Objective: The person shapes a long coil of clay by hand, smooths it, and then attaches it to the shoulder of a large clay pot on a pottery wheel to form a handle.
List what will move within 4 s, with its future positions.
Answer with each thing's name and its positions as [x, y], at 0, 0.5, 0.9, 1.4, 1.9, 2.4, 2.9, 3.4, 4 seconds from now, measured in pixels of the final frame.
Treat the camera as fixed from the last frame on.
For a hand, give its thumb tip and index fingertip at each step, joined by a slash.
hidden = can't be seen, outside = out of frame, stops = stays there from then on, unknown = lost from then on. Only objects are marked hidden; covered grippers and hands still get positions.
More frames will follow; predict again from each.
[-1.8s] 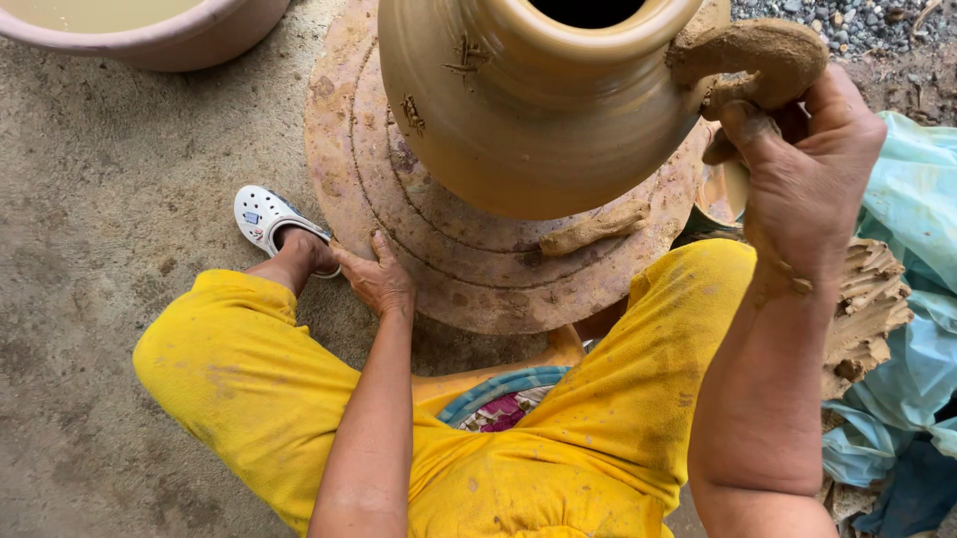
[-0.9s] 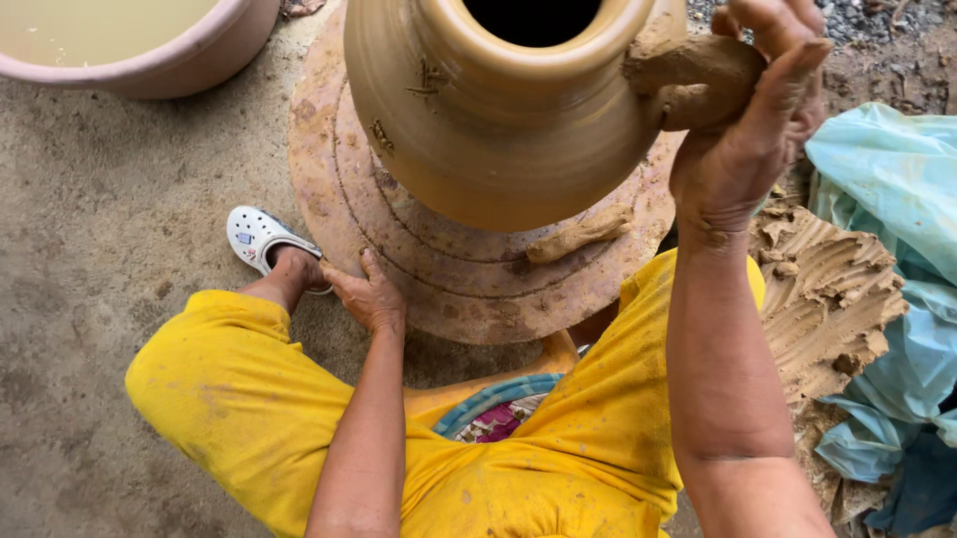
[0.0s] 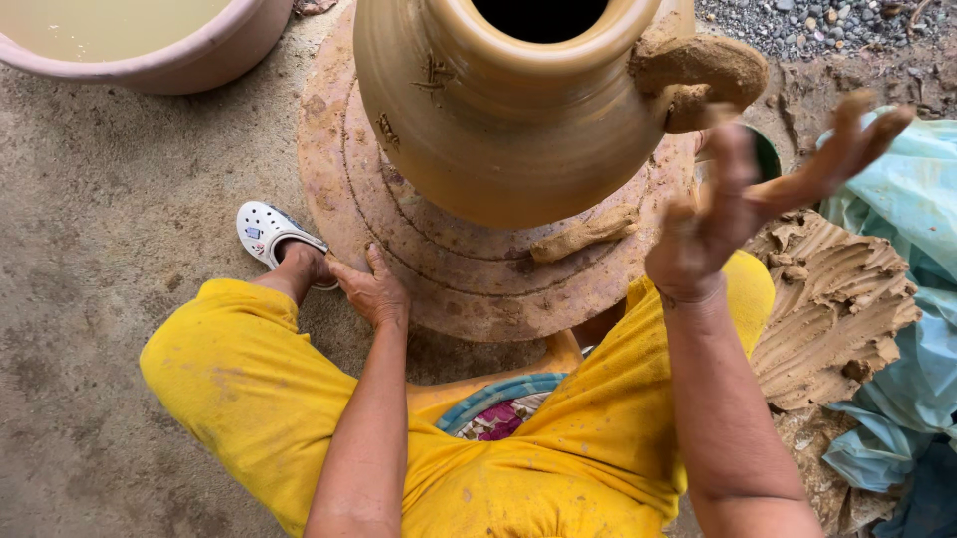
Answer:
right hand: [686, 203]/[711, 110] [656, 197]/[662, 122] [653, 197]/[658, 127] [628, 149]/[671, 42] [685, 185]/[710, 142] [671, 181]/[653, 138] [651, 182]/[681, 118] [670, 156]/[698, 93] [634, 192]/[695, 139]

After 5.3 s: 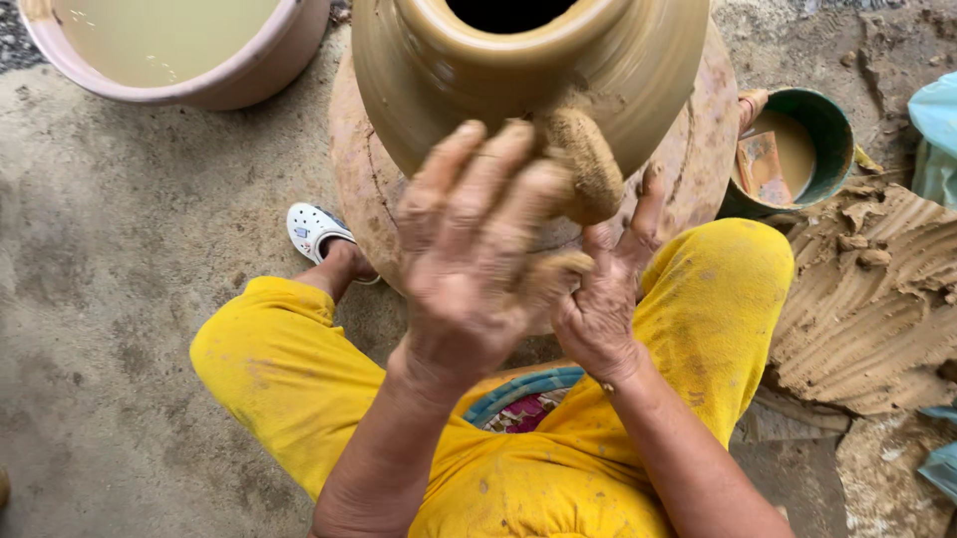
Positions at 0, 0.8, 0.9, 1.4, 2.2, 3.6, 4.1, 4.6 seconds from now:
large clay pot with handle: [529, 72] [522, 51] [522, 51] [522, 51] [522, 51] [541, 61] [538, 47] [527, 47]
round pottery wheel: [532, 146] [527, 155] [527, 155] [527, 155] [527, 155] [526, 161] [523, 158] [513, 160]
left hand: [576, 253]/[544, 173] [498, 266]/[516, 221] [494, 270]/[514, 225] [450, 285]/[371, 211] [501, 267]/[503, 208] [389, 239]/[342, 229] [405, 257]/[361, 258] [429, 304]/[396, 297]
right hand: [547, 257]/[593, 184] [510, 301]/[529, 232] [516, 295]/[534, 232] [519, 290]/[509, 202] [511, 313]/[535, 216] [558, 303]/[567, 187] [512, 317]/[554, 214] [511, 325]/[580, 225]

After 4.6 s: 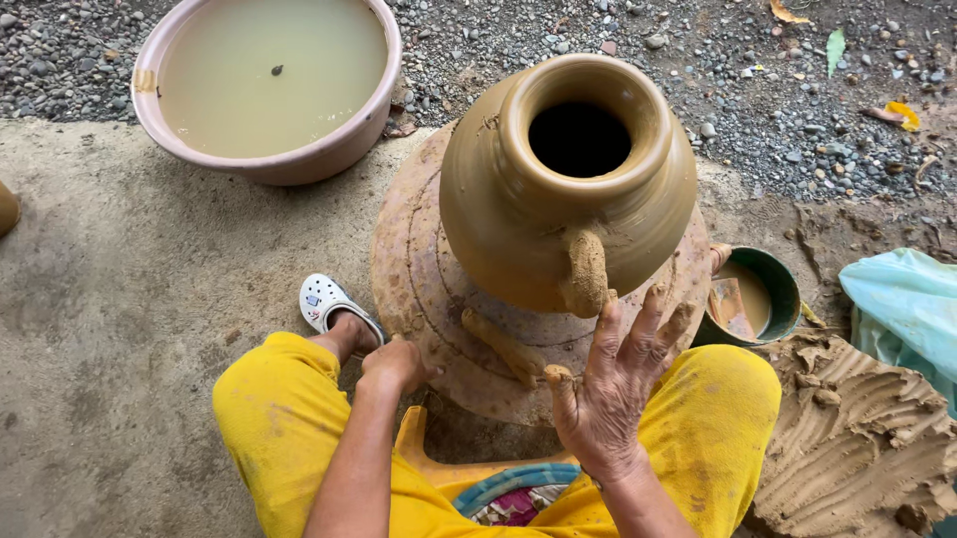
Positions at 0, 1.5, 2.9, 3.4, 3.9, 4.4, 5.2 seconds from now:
round pottery wheel: [541, 262] [537, 247] [539, 235] stops
left hand: [441, 371]/[410, 361] [435, 331]/[392, 284] [456, 307]/[413, 293] [461, 311]/[415, 296] stops
right hand: [552, 365]/[612, 299] [617, 296]/[663, 242] [671, 263]/[708, 220] [653, 244]/[715, 216] [665, 251]/[660, 237] [706, 212]/[708, 186] [672, 236]/[729, 184]

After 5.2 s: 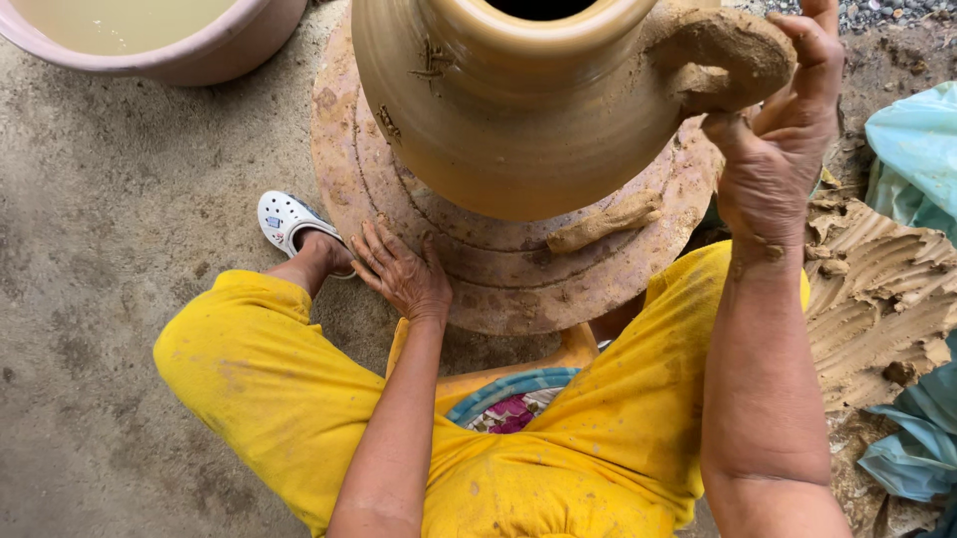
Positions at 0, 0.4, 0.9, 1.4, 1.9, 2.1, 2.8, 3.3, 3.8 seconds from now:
left hand: [428, 238]/[373, 221] [430, 235]/[373, 220] [430, 235]/[375, 217] [436, 233]/[381, 214] [408, 211]/[353, 200] [418, 221]/[371, 198] [425, 220]/[375, 202] stops
right hand: [686, 129]/[778, 41] [673, 168]/[776, 108] [694, 177]/[670, 138] [651, 183]/[678, 121] [770, 144]/[733, 72] [743, 147]/[734, 67] [645, 148]/[692, 61] [674, 121]/[685, 46] [828, 137]/[819, 62]

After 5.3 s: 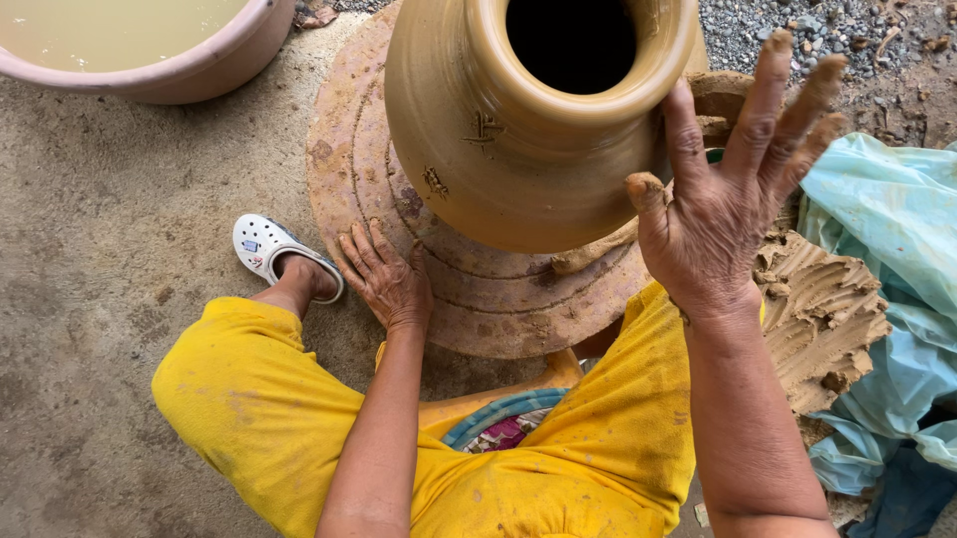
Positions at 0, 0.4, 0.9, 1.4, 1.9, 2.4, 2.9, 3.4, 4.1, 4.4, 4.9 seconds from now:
right hand: [634, 180]/[663, 83] [698, 215]/[681, 176] [674, 209]/[759, 137] [670, 239]/[733, 141] [654, 210]/[730, 141] [705, 229]/[686, 193] [701, 176]/[710, 110] [649, 206]/[679, 142] [903, 134]/[774, 127] [882, 81]/[737, 126] [827, 134]/[715, 71]

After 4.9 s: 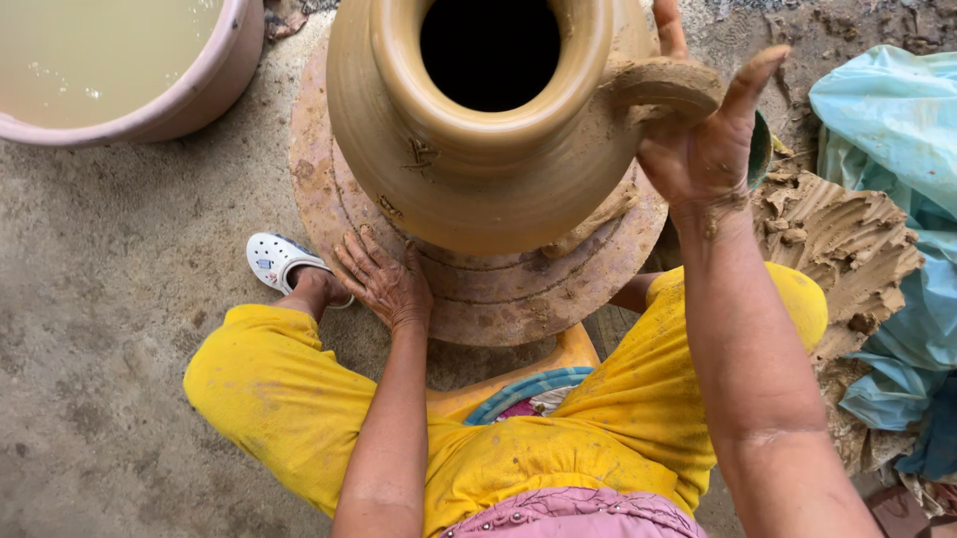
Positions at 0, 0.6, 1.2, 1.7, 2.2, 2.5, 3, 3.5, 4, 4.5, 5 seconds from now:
left hand: [414, 246]/[360, 231] [408, 245]/[354, 231] [410, 244]/[357, 229] [411, 243]/[356, 229] [410, 244]/[355, 229] [408, 246]/[354, 233] [408, 244]/[354, 231] [409, 245]/[356, 229] [407, 246]/[357, 229] [396, 247]/[344, 233] [394, 244]/[344, 226]
right hand: [785, 70]/[666, 14] [684, 183]/[715, 100] [635, 208]/[714, 131] [632, 205]/[672, 148] [642, 183]/[660, 128] [633, 195]/[644, 131] [620, 202]/[648, 120] [624, 197]/[646, 110] [836, 88]/[745, 96] [754, 132]/[656, 109] [622, 217]/[685, 127]

